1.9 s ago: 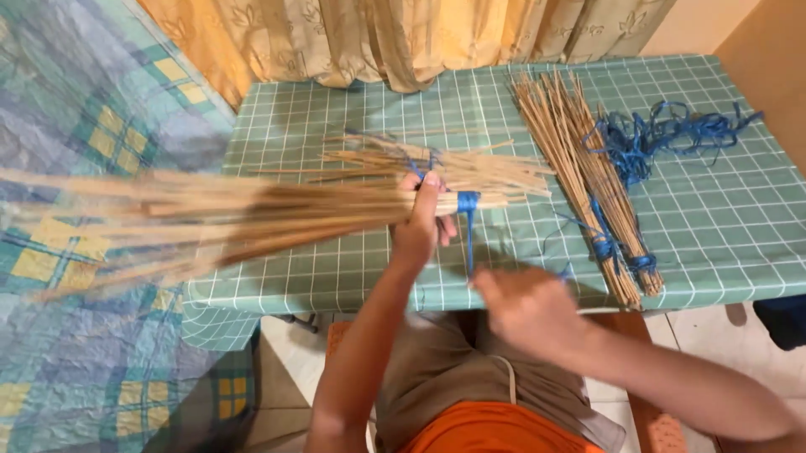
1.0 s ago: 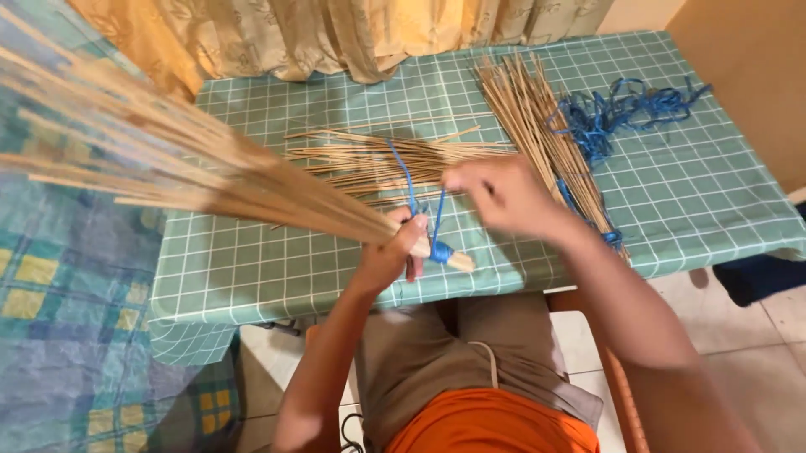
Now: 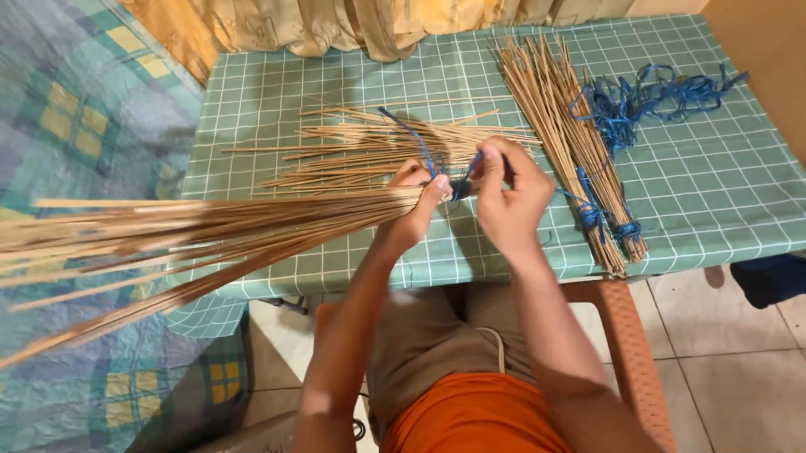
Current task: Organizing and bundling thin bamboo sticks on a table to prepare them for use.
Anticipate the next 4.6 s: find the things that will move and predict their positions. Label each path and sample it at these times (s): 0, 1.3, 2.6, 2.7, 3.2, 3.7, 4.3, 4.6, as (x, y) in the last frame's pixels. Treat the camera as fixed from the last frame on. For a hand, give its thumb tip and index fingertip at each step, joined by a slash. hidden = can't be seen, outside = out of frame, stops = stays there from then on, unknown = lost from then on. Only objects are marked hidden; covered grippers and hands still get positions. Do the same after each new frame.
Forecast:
tied bundle of bamboo sticks: (246, 229) (299, 205) (291, 184) (292, 182) (288, 181) (287, 177) (282, 176) (277, 177)
blue plastic string: (458, 186) (436, 213) (438, 223) (437, 222) (429, 223) stops
left hand: (444, 178)/(446, 192) (428, 199)/(422, 197) (433, 201)/(431, 202) (430, 202)/(425, 204) stops
right hand: (493, 146)/(476, 148) (445, 190)/(448, 191) (433, 201)/(440, 192) (430, 203)/(433, 194) (426, 217)/(419, 207) (439, 220)/(420, 216) (430, 216)/(422, 204) (428, 212)/(429, 201)

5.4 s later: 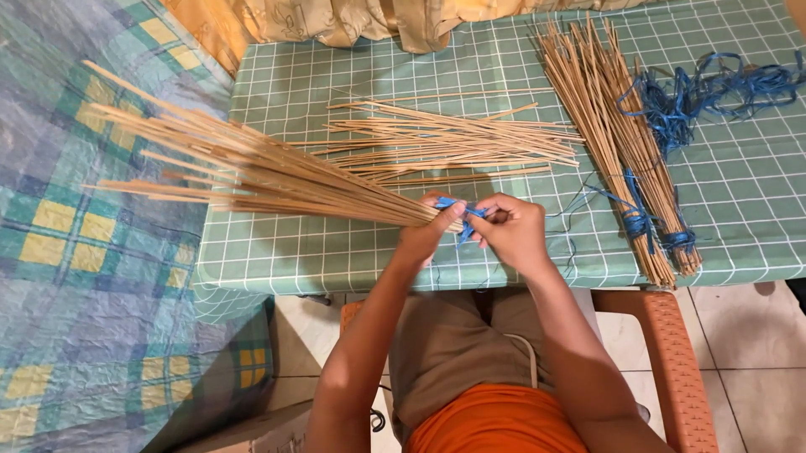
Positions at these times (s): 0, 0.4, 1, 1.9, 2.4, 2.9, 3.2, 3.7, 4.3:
tied bundle of bamboo sticks: (296, 179) (292, 174) (285, 189) (361, 144) (451, 83) (582, 103) (707, 114) (629, 115) (616, 130)
blue plastic string: (465, 223) (455, 221) (446, 212) (465, 240) (545, 196) (660, 233) (709, 250) (689, 236) (667, 221)
left hand: (466, 205)/(459, 203) (460, 206)/(443, 203) (420, 187)/(425, 193) (451, 212)/(453, 228) (427, 208)/(465, 211) (412, 203)/(421, 224) (418, 198)/(430, 217) (403, 192)/(414, 212) (419, 195)/(427, 213)
right hand: (471, 218)/(474, 210) (465, 216)/(466, 206) (483, 204)/(484, 203) (452, 253)/(455, 197) (529, 203)/(517, 144) (645, 236)/(643, 200) (689, 249)/(728, 220) (651, 198)/(664, 175) (529, 145)/(530, 140)

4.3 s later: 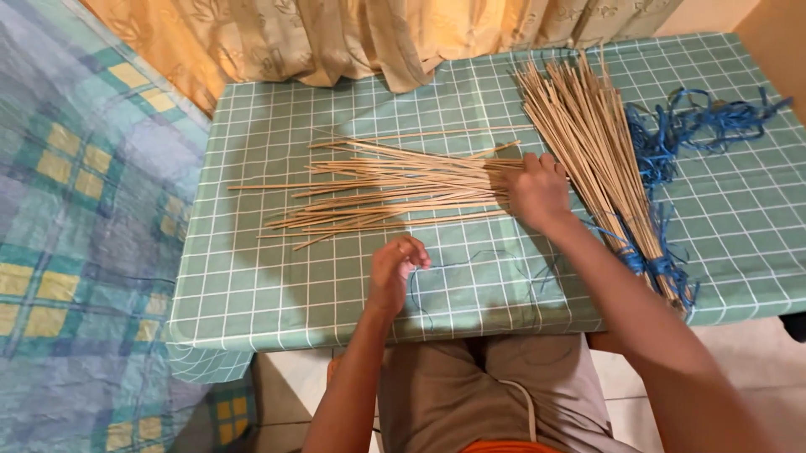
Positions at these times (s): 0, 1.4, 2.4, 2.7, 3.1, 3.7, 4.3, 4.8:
left hand: (406, 245)/(415, 263) (405, 233)/(422, 223) (371, 229)/(408, 260) (372, 229)/(416, 232) (389, 230)/(432, 228) (402, 232)/(443, 252) (415, 235)/(448, 254) (417, 232)/(443, 242)
right hand: (515, 186)/(515, 181) (509, 193)/(503, 193) (455, 246)/(469, 213) (495, 207)/(494, 186) (501, 197)/(499, 196) (503, 230)/(514, 194) (503, 243)/(506, 197) (510, 203)/(507, 204)

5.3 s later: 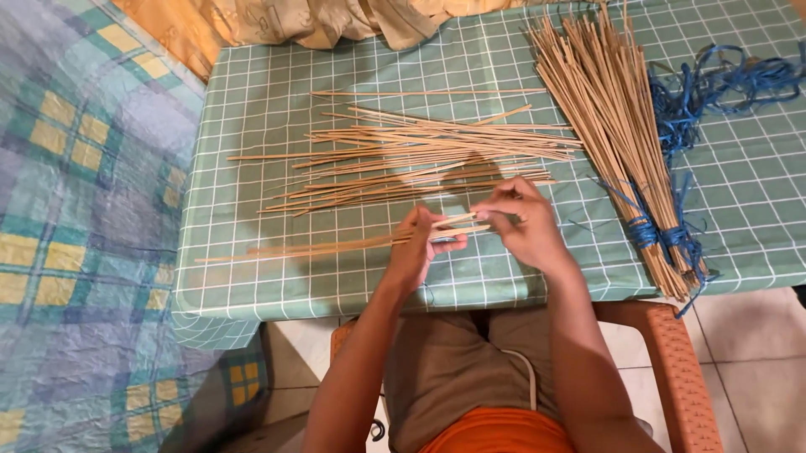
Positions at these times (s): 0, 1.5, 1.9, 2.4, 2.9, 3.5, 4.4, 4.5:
small bunch of loose bamboo sticks: (353, 244) (358, 241) (350, 240) (344, 244) (335, 243) (337, 242) (327, 239) (325, 241)
left hand: (425, 208)/(445, 216) (421, 209)/(439, 194) (402, 211)/(428, 216) (404, 204)/(428, 217) (404, 202)/(428, 216) (420, 211)/(440, 207) (379, 200)/(400, 200) (378, 201)/(401, 204)
right hand: (480, 214)/(474, 208) (523, 198)/(516, 200) (504, 203)/(518, 172) (518, 204)/(499, 187) (519, 198)/(516, 197) (501, 224)/(487, 226) (561, 167)/(554, 148) (512, 170)/(504, 141)

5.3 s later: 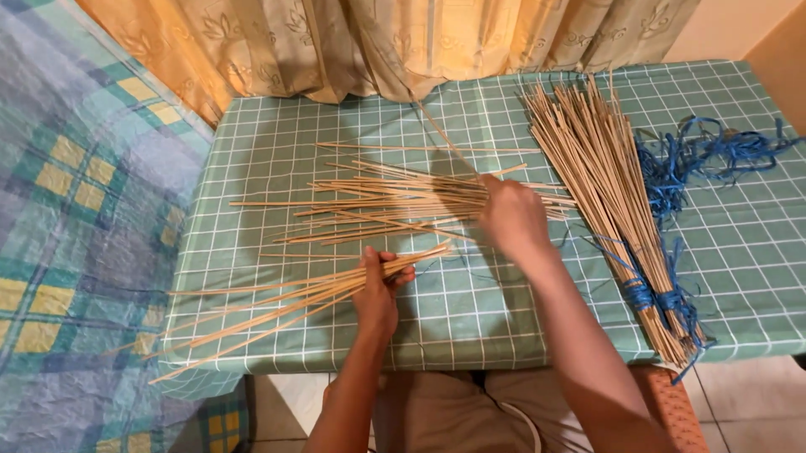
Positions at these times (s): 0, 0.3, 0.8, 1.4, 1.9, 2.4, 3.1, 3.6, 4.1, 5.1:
small bunch of loose bamboo sticks: (315, 291) (313, 291) (326, 278) (331, 294) (331, 298) (322, 292) (319, 286) (320, 288) stops
left hand: (366, 251)/(389, 257) (366, 253)/(389, 259) (394, 253)/(416, 256) (409, 262)/(428, 264) (400, 256)/(416, 266) (386, 260)/(413, 278) (385, 259)/(411, 273) (385, 259)/(410, 273) (384, 266)/(410, 278) (401, 259)/(414, 244)
right hand: (496, 205)/(482, 185) (486, 176)/(476, 155) (568, 206)/(552, 192) (477, 267)/(491, 240) (494, 273)/(472, 255) (506, 265)/(514, 253) (502, 267)/(506, 261) (507, 272)/(504, 272) (597, 257)/(658, 231) (494, 240)/(497, 232)

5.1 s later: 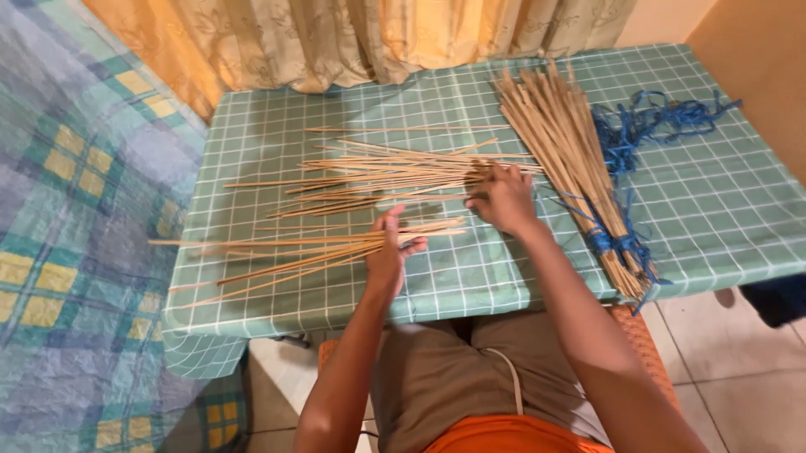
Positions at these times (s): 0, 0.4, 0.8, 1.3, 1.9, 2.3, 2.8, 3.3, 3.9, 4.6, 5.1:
small bunch of loose bamboo sticks: (315, 250) (319, 248) (328, 251) (330, 258) (327, 261) (313, 268) (321, 263) (318, 254) (304, 266) (318, 262) (319, 264)
left hand: (387, 217)/(398, 206) (388, 215)/(380, 196) (412, 223)/(410, 202) (405, 216)/(414, 217) (408, 217)/(415, 223) (374, 216)/(399, 230) (383, 213)/(405, 218) (400, 219)/(424, 231) (369, 216)/(398, 229) (385, 217)/(411, 231) (385, 217)/(410, 231)
right hand: (472, 204)/(474, 198) (501, 185)/(496, 186) (469, 224)/(461, 221) (485, 203)/(496, 180) (462, 212)/(470, 188) (480, 213)/(478, 192) (493, 209)/(490, 206) (466, 231)/(452, 232) (519, 223)/(514, 191) (461, 228)/(450, 214) (458, 227)/(451, 214)

